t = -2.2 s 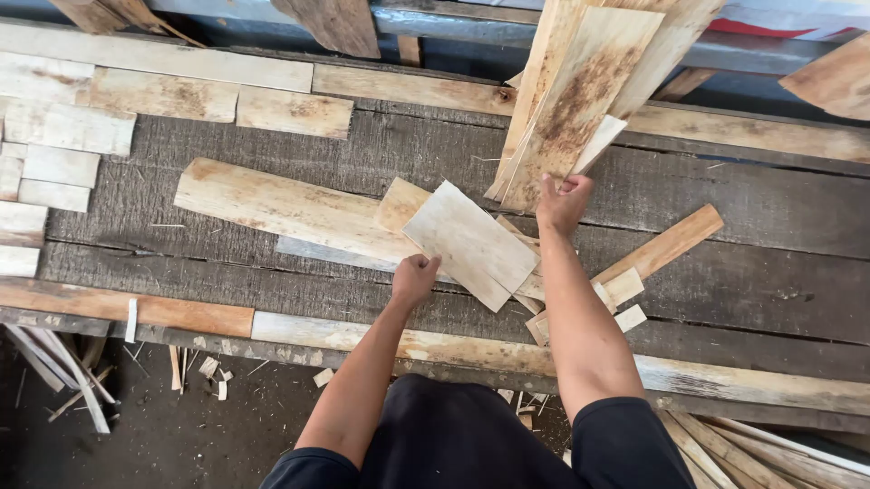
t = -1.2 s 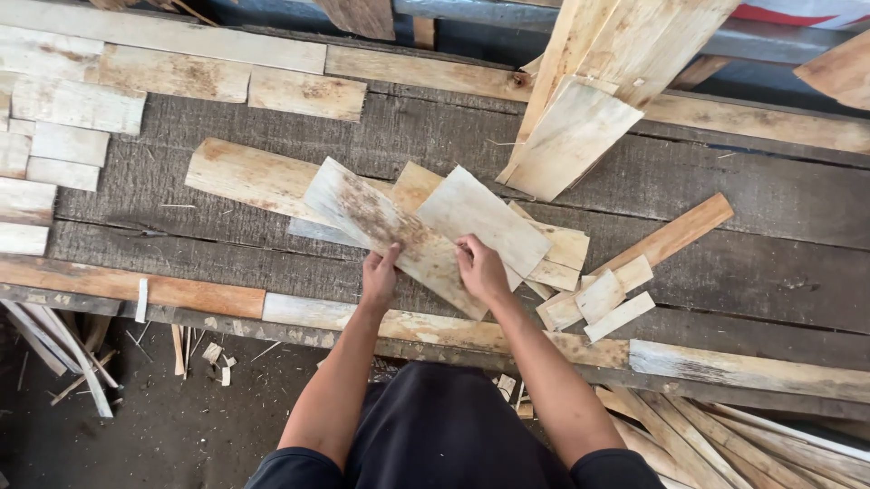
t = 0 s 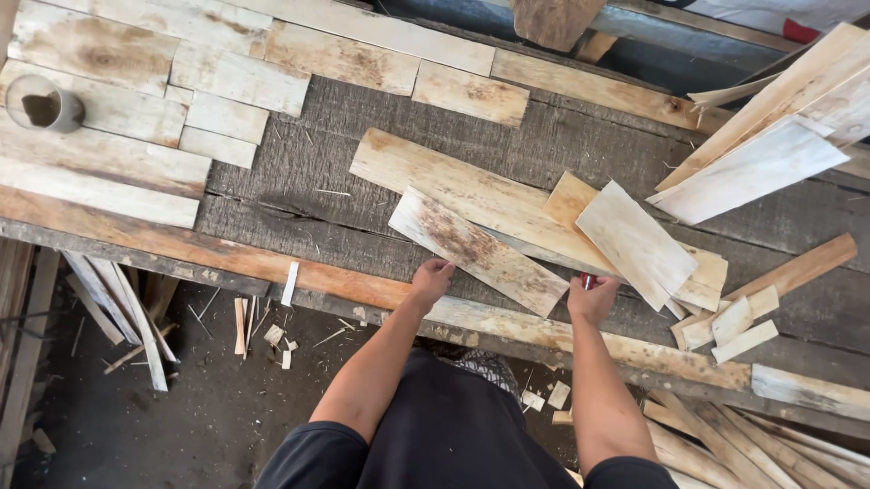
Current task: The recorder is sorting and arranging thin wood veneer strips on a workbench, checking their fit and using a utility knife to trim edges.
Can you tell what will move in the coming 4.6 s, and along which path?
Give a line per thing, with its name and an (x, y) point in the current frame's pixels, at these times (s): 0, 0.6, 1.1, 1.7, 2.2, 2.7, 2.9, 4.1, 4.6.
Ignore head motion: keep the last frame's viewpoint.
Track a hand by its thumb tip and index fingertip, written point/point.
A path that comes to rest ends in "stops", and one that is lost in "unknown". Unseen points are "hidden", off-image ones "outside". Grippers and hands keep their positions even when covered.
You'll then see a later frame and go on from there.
brown-speckled medium veneer strip: (478, 253) (471, 253) (440, 271) (452, 251) (404, 192) (432, 159) (425, 187) (416, 138) (414, 136)
red utility knife: (587, 281) (593, 300) (587, 308) (540, 285) (422, 210) (449, 184) (438, 210) (480, 162) (480, 154)
left hand: (453, 264)/(452, 267) (443, 253)/(445, 248) (419, 227)/(439, 225) (425, 225)/(430, 220) (384, 191)/(387, 183) (364, 169)/(370, 170) (354, 163)/(357, 174) (373, 171)/(367, 139) (374, 171)/(365, 138)
right hand: (575, 276)/(600, 278) (584, 313)/(594, 322) (581, 315)/(582, 324) (531, 296)/(539, 300) (414, 239)/(444, 204) (441, 203)/(467, 185) (434, 233)/(459, 213) (471, 170)/(489, 176) (471, 164)/(489, 167)

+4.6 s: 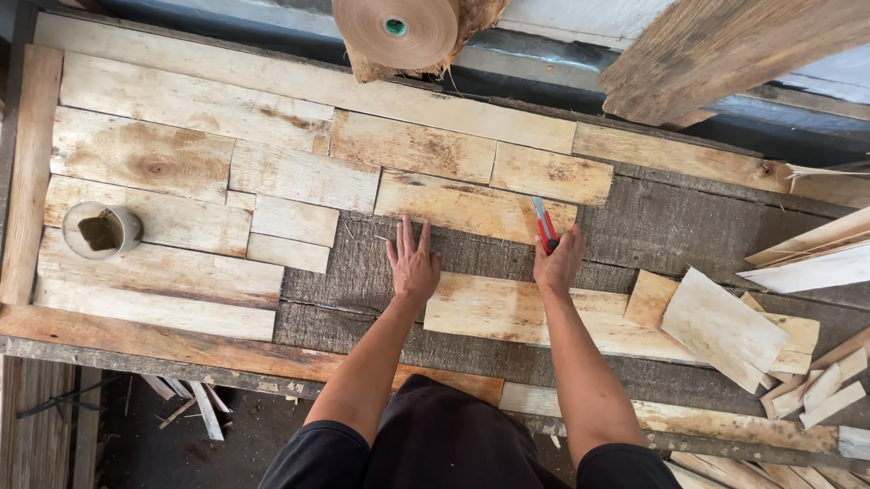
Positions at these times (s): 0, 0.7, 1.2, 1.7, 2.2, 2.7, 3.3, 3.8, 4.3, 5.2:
brown-speckled medium veneer strip: (474, 211) (496, 234) (494, 249) (474, 229) (475, 220) (475, 210) stops
red utility knife: (545, 225) (623, 242) (609, 207) (476, 250) (481, 239) (486, 229) (511, 228) (519, 227) stops
left hand: (436, 254)/(424, 218) (461, 233)/(448, 219) (478, 244)/(480, 244) (449, 242)/(450, 239) (452, 239)/(462, 239) (448, 230)/(454, 238) (439, 251)/(428, 220) stops
right hand: (536, 236)/(556, 239) (597, 245)/(607, 245) (591, 210)/(599, 214) (485, 265)/(499, 247) (488, 256)/(500, 235) (489, 247)/(505, 232) (507, 242)/(529, 237) (511, 242)/(536, 239) stops

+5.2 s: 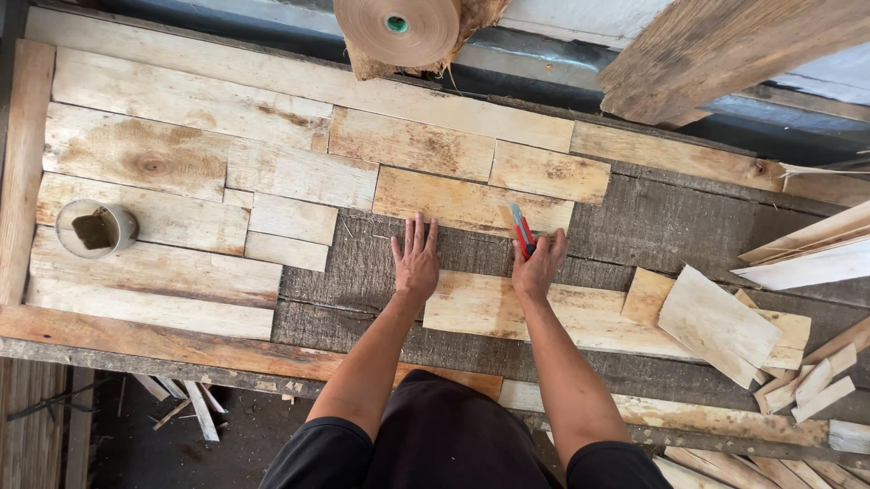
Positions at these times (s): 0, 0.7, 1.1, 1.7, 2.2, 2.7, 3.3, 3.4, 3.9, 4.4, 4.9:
red utility knife: (522, 230) (544, 266) (538, 295) (537, 293) (599, 311) (636, 322) (645, 323) (648, 320) (598, 307) (517, 262) (542, 237)
long wide tan veneer strip: (613, 322) (613, 322) (613, 322) (608, 326) (590, 317) (583, 320) (579, 322) (575, 322) (516, 316) (515, 292) (538, 274)
left hand: (437, 252)/(432, 217) (440, 269)/(430, 248) (442, 292)/(431, 290) (479, 312)/(474, 286) (541, 352)/(542, 301) (547, 342)/(536, 297) (555, 339)/(520, 302) (560, 337)/(524, 308) (486, 294)/(454, 293) (450, 270)/(426, 248) (459, 290)/(448, 252)
right hand: (514, 242)/(534, 240) (545, 276)/(558, 265) (543, 308)/(557, 285) (542, 311)/(551, 294) (602, 329)/(625, 306) (634, 339)/(665, 318) (636, 335)/(671, 319) (639, 334)/(677, 320) (594, 318)/(621, 299) (519, 275)/(531, 267) (538, 250)/(549, 249)

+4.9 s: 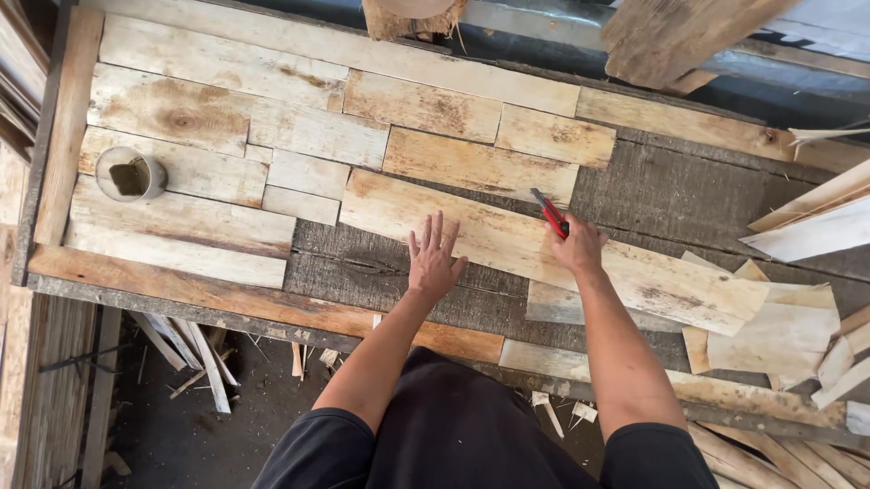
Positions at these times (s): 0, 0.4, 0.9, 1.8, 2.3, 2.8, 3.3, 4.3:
red utility knife: (551, 213) (549, 208) (548, 208) (548, 205) (548, 203) (546, 205) (545, 207) (510, 294)
right hand: (546, 225)/(557, 226) (545, 222)/(558, 222) (543, 219)/(556, 218) (542, 216)/(555, 213) (541, 214)/(557, 213) (542, 213)/(557, 211) (546, 221)/(559, 210) (528, 302)/(528, 274)

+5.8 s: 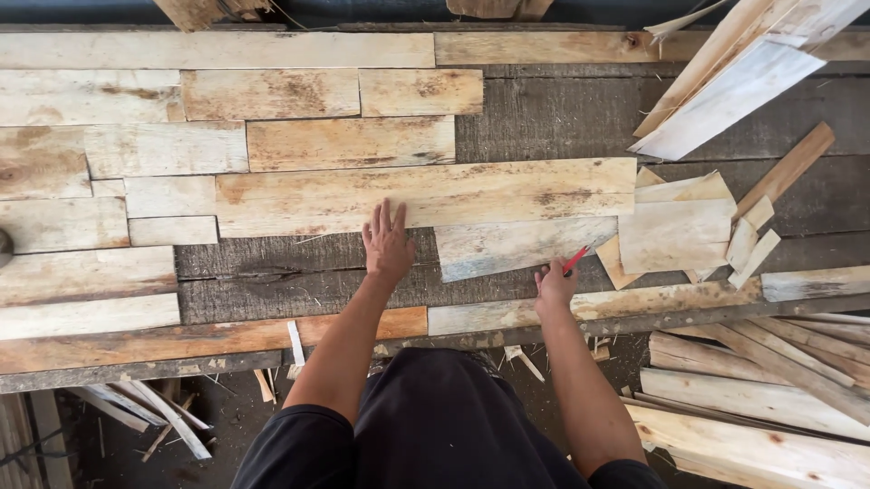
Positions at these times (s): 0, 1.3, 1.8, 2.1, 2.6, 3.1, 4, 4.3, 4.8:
red utility knife: (575, 259) (584, 272) (513, 244) (488, 221) (458, 186) (456, 162) (461, 150) stops
long wide tan veneer strip: (427, 196) (447, 200) (440, 202) (446, 198) (442, 191) stops
gray-streaked pale veneer strip: (544, 246) (559, 244) (546, 247) (540, 251) (503, 252) stops
left hand: (410, 241)/(401, 201) (412, 248)/(404, 208) (403, 248)/(393, 216) (355, 262)/(338, 238) (333, 246)/(309, 225) (333, 239)/(313, 215) (337, 240)/(313, 214) stops
right hand: (554, 258)/(562, 259) (572, 270)/(573, 261) (519, 254)/(530, 243) (498, 236)/(510, 232) (469, 201)/(472, 187) (465, 177)/(467, 149) (467, 166)/(476, 152) stops

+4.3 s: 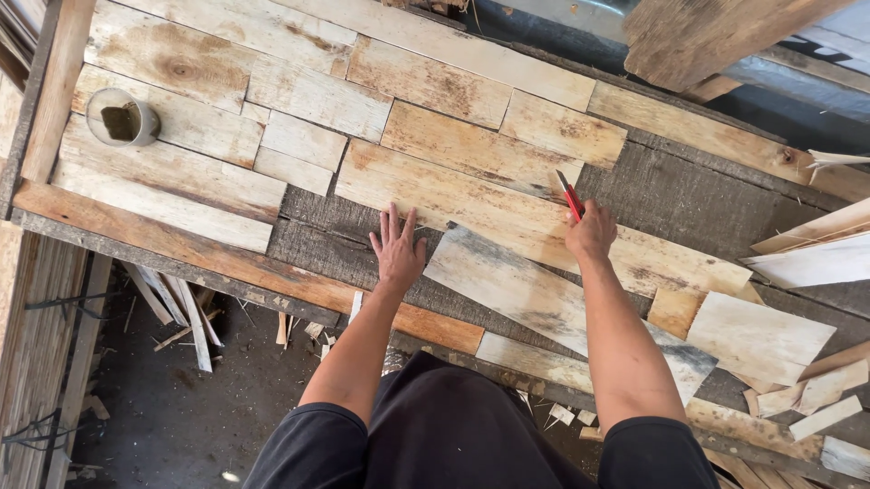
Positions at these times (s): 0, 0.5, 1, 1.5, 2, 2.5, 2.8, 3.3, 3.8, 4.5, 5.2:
red utility knife: (571, 197) (570, 195) (568, 200) (525, 246) (503, 258) (507, 259) (509, 258) (466, 237) (403, 213) (393, 208) (391, 218)
gray-streaked pale veneer strip: (567, 310) (567, 310) (567, 310) (567, 310) (568, 310) (568, 316) (571, 324) (578, 330) (553, 318) stops
left hand: (424, 240)/(412, 207) (426, 241)/(411, 206) (425, 241)/(412, 205) (427, 242)/(412, 204) (421, 241)/(409, 200) (407, 243)/(406, 208) (405, 245)/(403, 214) (376, 248)/(366, 217) (350, 217)/(350, 182) (362, 208)/(365, 181) (364, 177)/(369, 186)
right hand: (570, 215)/(584, 204) (567, 213)/(583, 206) (567, 216)/(579, 208) (529, 255)/(541, 239) (507, 269)/(517, 247) (508, 273)/(521, 253) (511, 276)/(520, 256) (463, 250)/(471, 243) (399, 233)/(416, 200) (391, 221)/(405, 197) (383, 227)/(397, 227)

